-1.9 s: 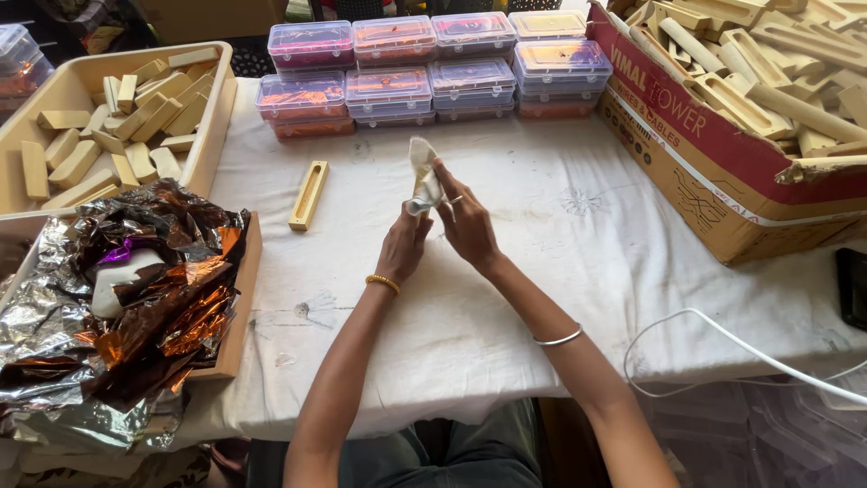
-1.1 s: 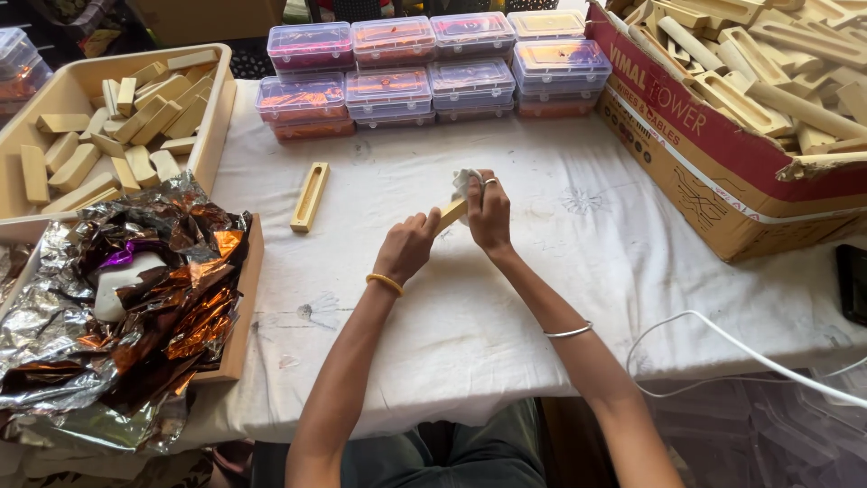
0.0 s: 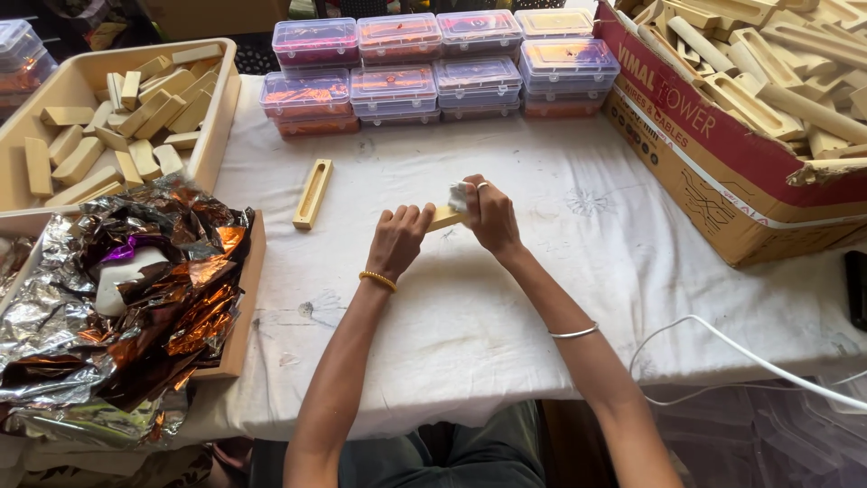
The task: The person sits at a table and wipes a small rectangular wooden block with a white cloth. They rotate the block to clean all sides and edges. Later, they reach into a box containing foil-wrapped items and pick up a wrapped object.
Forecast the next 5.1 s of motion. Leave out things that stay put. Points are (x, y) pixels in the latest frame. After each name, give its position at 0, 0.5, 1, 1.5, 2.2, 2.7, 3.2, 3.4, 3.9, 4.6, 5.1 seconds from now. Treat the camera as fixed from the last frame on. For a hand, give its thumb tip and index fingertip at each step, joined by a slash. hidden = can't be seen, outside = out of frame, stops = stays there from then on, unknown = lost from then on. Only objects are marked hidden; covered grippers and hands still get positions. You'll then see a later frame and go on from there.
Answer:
slotted rectangular wooden block: (442, 217) (462, 214) (445, 206) (431, 205) (436, 204) stops
small white wiping cloth: (459, 199) (501, 184) (437, 213) (469, 200) (455, 197) (463, 195) (433, 217) (462, 200) (423, 219) stops
left hand: (419, 221)/(427, 207) (432, 224)/(430, 213) (422, 216)/(412, 222) (411, 208)/(416, 225) (419, 209)/(420, 211) (412, 207)/(414, 212) (418, 210)/(418, 222) (413, 208)/(414, 215) (408, 206)/(413, 217) (413, 209)/(413, 217) (414, 210)/(413, 215)
right hand: (470, 181)/(466, 187) (505, 173)/(520, 164) (435, 212)/(425, 192) (434, 205)/(424, 186) (452, 201)/(463, 167) (465, 200)/(454, 178) (444, 208)/(426, 195) (474, 210)/(454, 182) (428, 218)/(412, 195) (433, 215)/(420, 198) (434, 211)/(426, 194)

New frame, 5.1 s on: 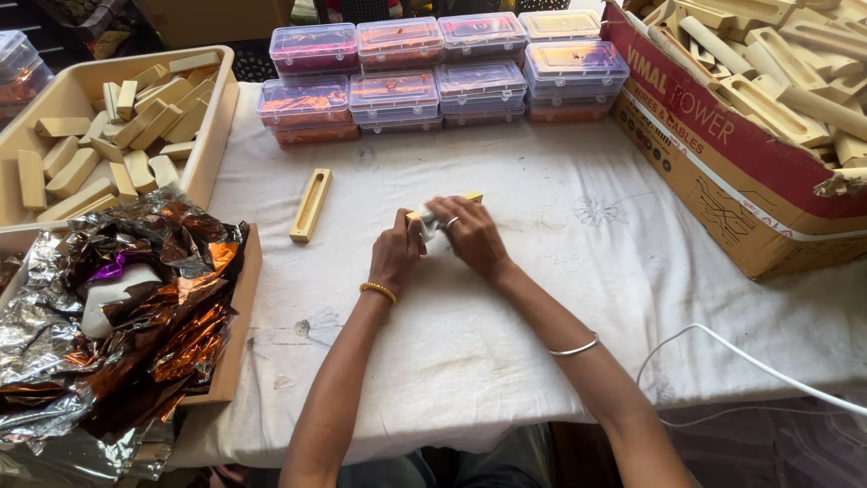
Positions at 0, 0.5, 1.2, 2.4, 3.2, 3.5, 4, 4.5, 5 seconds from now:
slotted rectangular wooden block: (446, 209) (444, 210) (450, 210) (433, 211) (438, 207) (457, 218) (443, 214) (459, 221) (457, 230)
small white wiping cloth: (431, 221) (435, 223) (432, 224) (460, 206) (485, 187) (485, 193) stops
left hand: (419, 217)/(418, 221) (418, 216)/(416, 221) (421, 217)/(419, 217) (410, 214)/(410, 223) (418, 217)/(417, 212) (447, 241)/(439, 224) (419, 219)/(428, 229) (442, 239)/(433, 228) (443, 249)/(432, 233)
right hand: (440, 217)/(431, 200) (452, 214)/(433, 199) (444, 226)/(433, 202) (461, 209)/(457, 189) (483, 197)/(479, 190) (495, 185)/(474, 194) (476, 196)/(481, 177) (493, 185)/(476, 197) (492, 181)/(474, 205)

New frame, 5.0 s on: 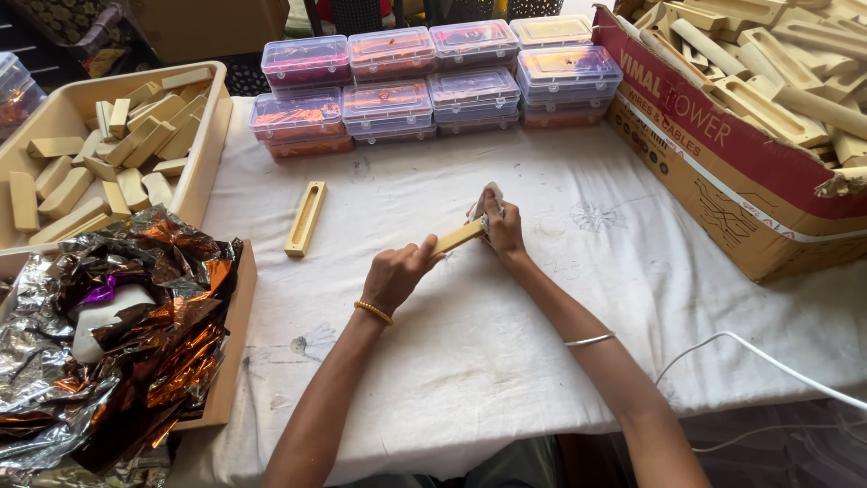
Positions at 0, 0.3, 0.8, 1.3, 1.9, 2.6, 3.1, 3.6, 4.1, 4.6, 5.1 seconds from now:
slotted rectangular wooden block: (457, 237) (455, 236) (454, 237) (446, 238) (432, 241) (421, 234) (413, 215) (447, 227) (439, 231) (447, 226) (440, 231)
small white wiping cloth: (486, 203) (490, 202) (486, 205) (483, 209) (466, 221) (454, 226) (490, 198) (429, 227) (461, 216) (434, 227) (458, 212)
left hand: (443, 257)/(432, 241) (440, 251)/(431, 240) (441, 252)/(428, 240) (434, 246)/(428, 247) (428, 253)/(420, 239) (407, 230)/(406, 230) (384, 218)/(383, 222) (419, 232)/(419, 238) stops
right hand: (489, 188)/(472, 212) (488, 190)/(476, 213) (484, 194)/(473, 210) (478, 198)/(471, 214) (446, 222)/(471, 218) (469, 225)/(471, 197) (498, 192)/(509, 197) (437, 243)/(436, 242) (471, 219)/(461, 202) (444, 235)/(425, 219) (466, 221)/(456, 203)

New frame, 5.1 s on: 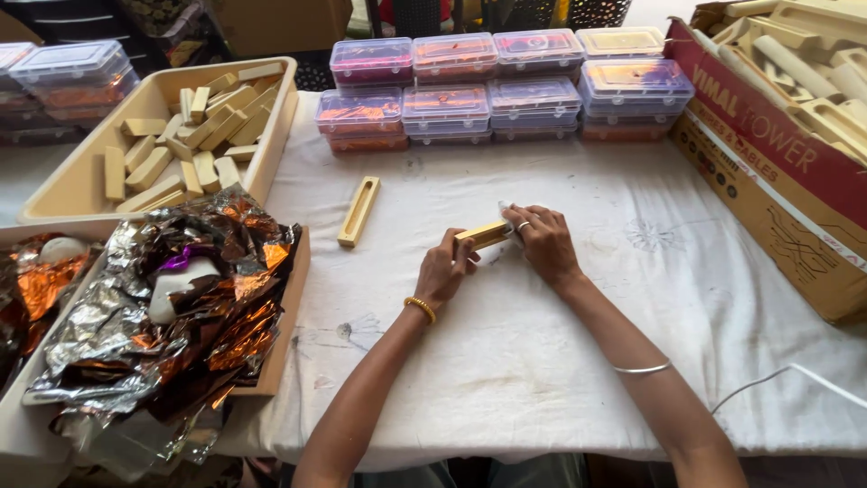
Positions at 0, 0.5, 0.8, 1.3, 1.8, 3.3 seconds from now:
slotted rectangular wooden block: (488, 235) (494, 229) (491, 229) (488, 227) (484, 234) (471, 209)
small white wiping cloth: (508, 217) (483, 228) (513, 216) (501, 220) (482, 230) (475, 206)
left hand: (471, 238)/(471, 237) (476, 239)/(472, 236) (477, 243)/(468, 228) (469, 235)/(462, 232) (480, 244)/(469, 234) (480, 239)/(459, 208)
right hand: (515, 227)/(507, 208) (489, 239)/(479, 220) (517, 225)/(512, 206) (502, 231)/(495, 211) (486, 240)/(480, 217) (481, 204)/(483, 176)

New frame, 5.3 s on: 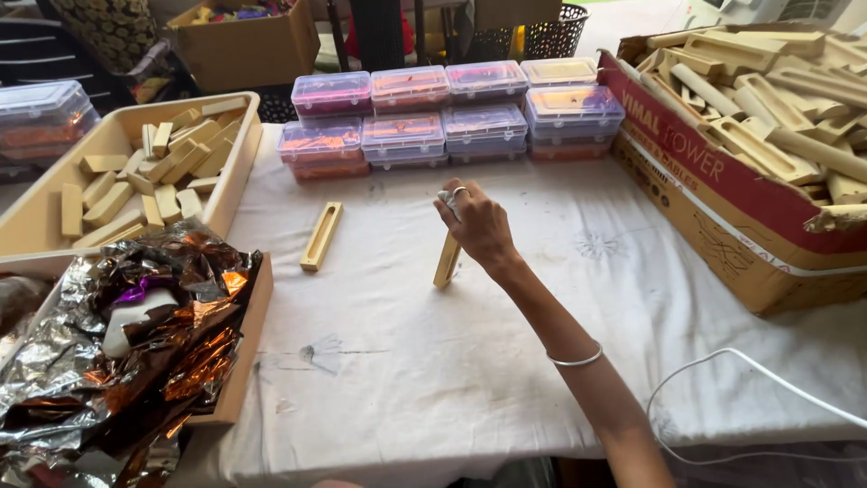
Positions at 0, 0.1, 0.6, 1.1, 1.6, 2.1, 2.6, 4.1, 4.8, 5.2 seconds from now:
slotted rectangular wooden block: (450, 252) (451, 251) (434, 236) (440, 240) (440, 251) (431, 250) (425, 250) (422, 255) (434, 253) (427, 258)
small white wiping cloth: (448, 202) (446, 202) (453, 193) (463, 200) (462, 213) (460, 206) (399, 263) (419, 257) (408, 256) (455, 244)
left hand: outside/(375, 473) (442, 420)/(380, 403) (426, 261)/(426, 256) (425, 263)/(415, 261) (421, 270)/(407, 266) (416, 270)/(404, 274) (415, 275)/(402, 267) (416, 269)/(401, 252) (411, 263)/(382, 233) (421, 273)/(408, 247)
right hand: (436, 203)/(449, 195) (434, 206)/(446, 194) (446, 195)/(452, 183) (462, 194)/(455, 200) (456, 204)/(455, 212) (453, 207)/(465, 201) (409, 264)/(400, 253) (423, 254)/(415, 242) (415, 260)/(399, 247) (466, 250)/(457, 232)

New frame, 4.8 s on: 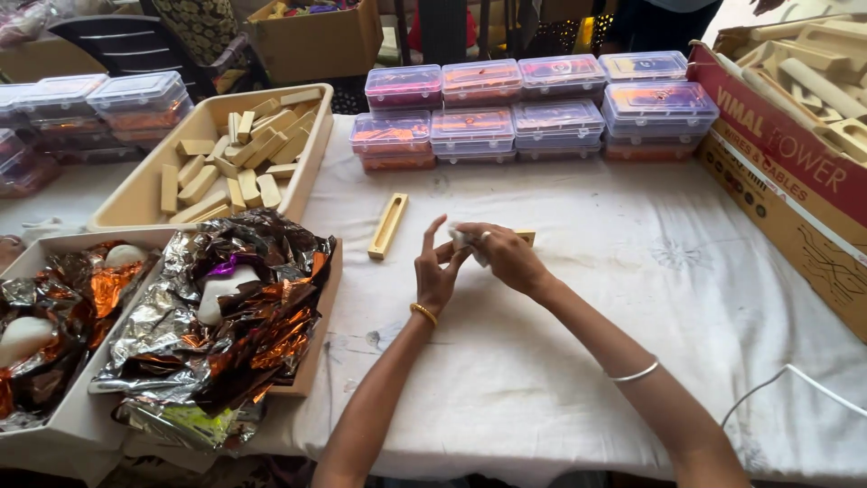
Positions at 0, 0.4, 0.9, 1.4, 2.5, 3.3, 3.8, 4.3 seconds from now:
slotted rectangular wooden block: (493, 240) (485, 245) (477, 241) (494, 246) (467, 257) (461, 238) (485, 227) (472, 230)
small white wiping cloth: (467, 241) (515, 233) (515, 227) (531, 230) (507, 259) (451, 209) (473, 178) (485, 189)
left hand: (469, 249)/(442, 216) (478, 260)/(467, 232) (469, 250)/(462, 238) (478, 253)/(478, 246) (483, 265)/(484, 254) (477, 259)/(476, 249) (486, 244)/(494, 249) (478, 242)/(463, 222)
right hand: (474, 246)/(459, 232) (526, 240)/(518, 221) (514, 236)/(509, 213) (541, 225)/(530, 218) (503, 244)/(498, 233) (453, 239)/(445, 223) (478, 195)/(471, 189) (480, 195)/(482, 194)

